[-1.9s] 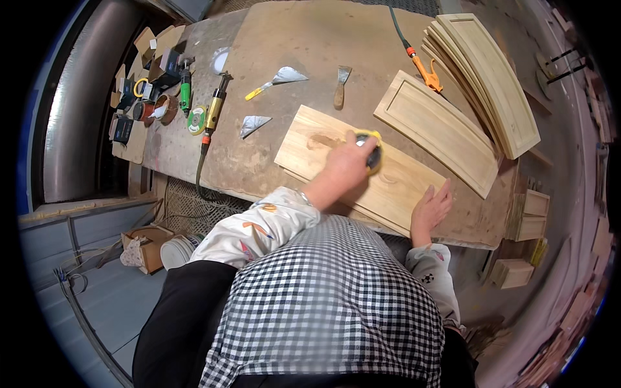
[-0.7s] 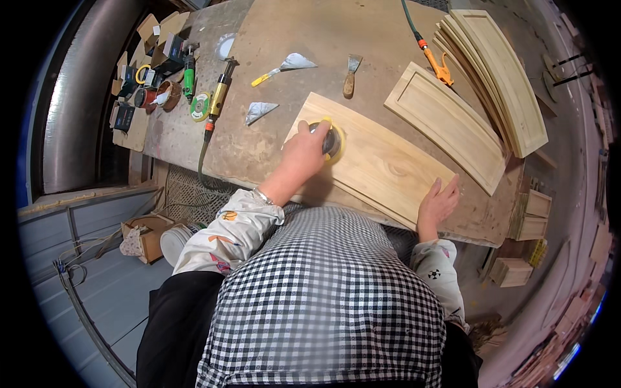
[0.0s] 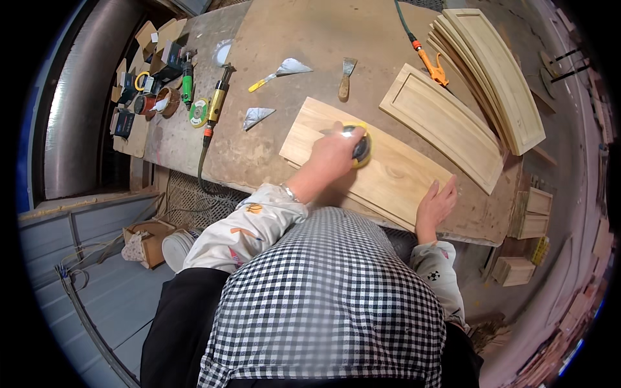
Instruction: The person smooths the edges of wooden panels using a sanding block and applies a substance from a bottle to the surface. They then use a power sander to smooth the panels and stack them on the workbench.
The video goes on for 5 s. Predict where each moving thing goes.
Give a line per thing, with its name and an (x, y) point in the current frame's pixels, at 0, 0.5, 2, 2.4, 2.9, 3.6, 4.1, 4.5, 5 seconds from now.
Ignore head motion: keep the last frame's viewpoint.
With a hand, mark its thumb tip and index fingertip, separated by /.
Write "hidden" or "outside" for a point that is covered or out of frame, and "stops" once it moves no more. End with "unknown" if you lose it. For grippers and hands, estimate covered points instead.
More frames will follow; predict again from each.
yellow-pad power sander: (357, 145) (332, 110) (321, 135) (384, 152) (342, 136) (320, 145) (366, 137) (341, 143) (289, 145)
left hand: (350, 153)/(357, 129) (328, 120)/(327, 97) (315, 146)/(318, 118) (376, 163)/(386, 140) (340, 148)/(341, 124) (314, 158)/(317, 131) (360, 152)/(367, 130) (336, 154)/(340, 128) (286, 158)/(279, 130)
right hand: (435, 183)/(456, 176) (435, 183)/(456, 177) (436, 185)/(456, 178) (438, 185)/(458, 180) (436, 184)/(456, 179) (437, 185)/(457, 179) (439, 186)/(459, 180) (437, 184)/(458, 178) (330, 167)/(339, 136)

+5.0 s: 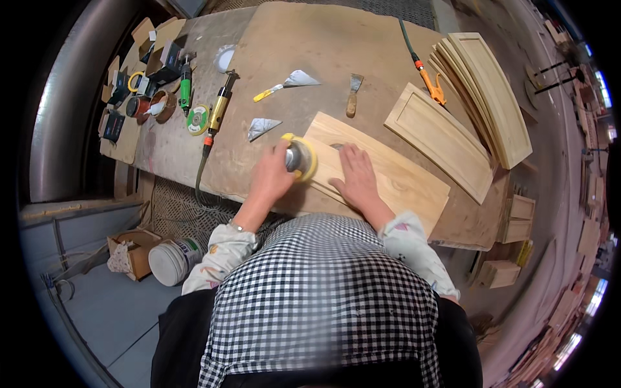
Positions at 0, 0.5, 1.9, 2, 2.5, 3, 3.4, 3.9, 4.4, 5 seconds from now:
yellow-pad power sander: (298, 159) (330, 155) (372, 157) (402, 167) (440, 225) (324, 149) (430, 229) (332, 150) (350, 142) (231, 157)
left hand: (294, 171)/(289, 143) (319, 169)/(329, 142) (358, 167)/(366, 139) (386, 175)/(398, 150) (419, 235)/(437, 226) (318, 161)/(314, 134) (407, 239)/(427, 237) (323, 161)/(322, 132) (343, 154)/(347, 128) (235, 169)/(220, 144)
right hand: (335, 181)/(345, 151) (356, 186)/(367, 162) (416, 224)/(439, 222) (417, 227)/(431, 227) (439, 238)/(439, 234) (424, 196)/(440, 182) (427, 193)/(435, 178) (432, 190)/(443, 176) (432, 191)/(444, 177) (334, 172)/(343, 144)

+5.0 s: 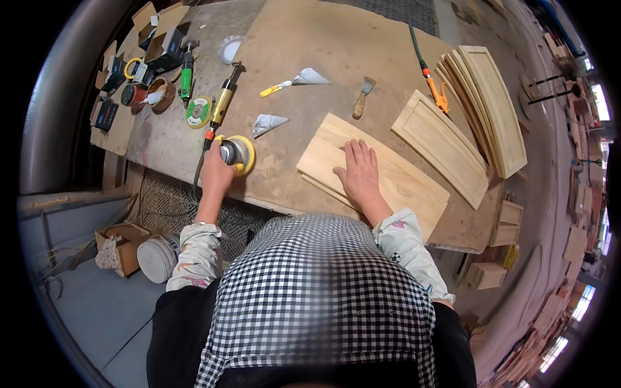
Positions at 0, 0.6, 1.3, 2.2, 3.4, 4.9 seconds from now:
yellow-pad power sander: (235, 154) (275, 146) (336, 160) (264, 150) (262, 144) (262, 144)
wooden panel with dark knot: (378, 176) (378, 176) (378, 176) (378, 176) (357, 58) (336, 47)
wooden panel with streaked grain: hidden hidden hidden hidden (383, 160) (376, 182)
left hand: (236, 166)/(221, 139) (273, 163)/(265, 134) (325, 173)/(340, 149) (280, 166)/(279, 140) (256, 21)/(269, 16) (327, 163)/(316, 147)
right hand: (338, 173)/(349, 146) (357, 185)/(376, 162) unknown

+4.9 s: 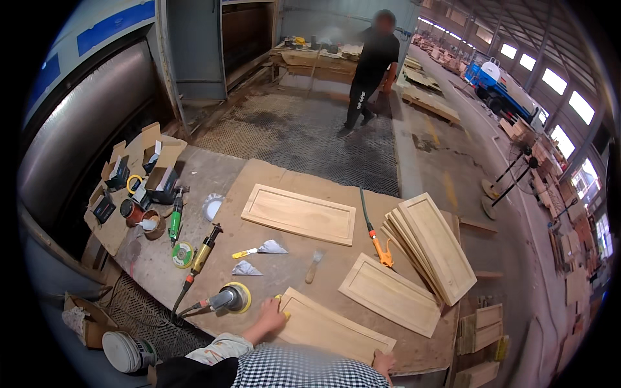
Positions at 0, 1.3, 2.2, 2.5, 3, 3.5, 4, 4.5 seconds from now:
wooden panel with streaked grain: (332, 330) (334, 331) (315, 317) stops
left hand: (287, 315)/(279, 301) (284, 311)/(279, 294) (251, 298)/(252, 289) (266, 323)/(263, 307) (262, 323)/(264, 310) (262, 324)/(263, 310) (226, 298)/(229, 281) (230, 303)/(231, 284)
right hand: (374, 352)/(389, 353) (376, 349)/(384, 350) (373, 348)/(380, 343) (329, 346)/(348, 327) (322, 336)/(337, 316) (340, 337)/(359, 321) (355, 343)/(372, 325) (317, 353)/(319, 332)

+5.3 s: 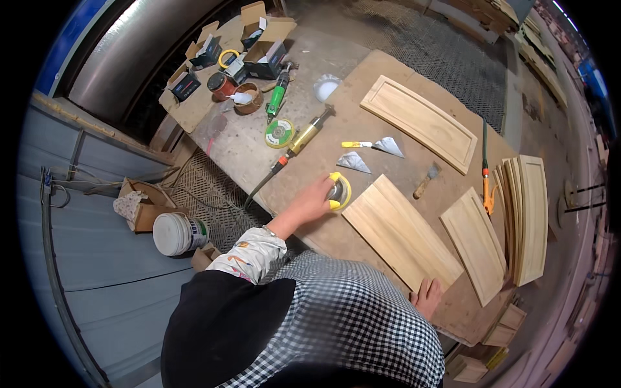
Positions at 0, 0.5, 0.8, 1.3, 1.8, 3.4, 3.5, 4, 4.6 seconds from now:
yellow utility knife: (355, 145) (355, 145) (367, 142) (350, 138) (350, 138) (365, 150) (399, 198) (411, 265) (424, 361)
flat brown sanding stick: (267, 87) (267, 87) (267, 87) (267, 87) (270, 87) (432, 235) (435, 239) (440, 315) (436, 372)
left hand: (330, 201)/(333, 179) (346, 157)/(348, 153) (360, 146)/(364, 140) (330, 138)/(332, 131) (283, 97)/(277, 92) (360, 155)/(366, 152) (394, 198)/(399, 199) (407, 261)/(404, 264) (420, 357)/(416, 359)
right hand: (413, 295)/(425, 280) (403, 297)/(418, 284) (415, 287)/(423, 294) (419, 286)/(419, 299) (416, 296)/(422, 302) (427, 227)/(423, 218) (427, 230)/(423, 219) (410, 272)/(407, 267) (418, 360)/(414, 360)

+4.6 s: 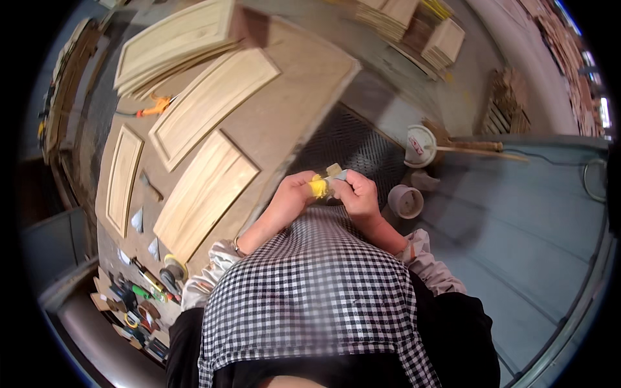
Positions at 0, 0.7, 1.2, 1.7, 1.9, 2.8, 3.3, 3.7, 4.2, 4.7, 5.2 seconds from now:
yellow utility knife: (324, 184) (456, 144) (471, 105) (472, 85) (472, 82) (472, 71) (471, 57) (475, 60) (468, 47) (427, 29) (383, 8)
left hand: (322, 185)/(326, 191) (452, 143)/(446, 145) (469, 108)/(466, 115) (468, 88)/(468, 93) (468, 85)/(467, 88) (468, 75)/(468, 77) (464, 60)/(464, 62) (470, 62)/(470, 68) (463, 52)/(467, 55) (424, 31)/(427, 33) (382, 12)/(385, 13)
right hand: (334, 183)/(335, 187) (454, 151)/(445, 159) (463, 119)/(459, 121) (470, 96)/(465, 101) (473, 95)/(465, 100) (467, 83)/(463, 86) (470, 87)/(464, 92) (471, 78)/(466, 77) (466, 66)/(463, 62) (425, 20)/(421, 22) (390, 6)/(389, 11)

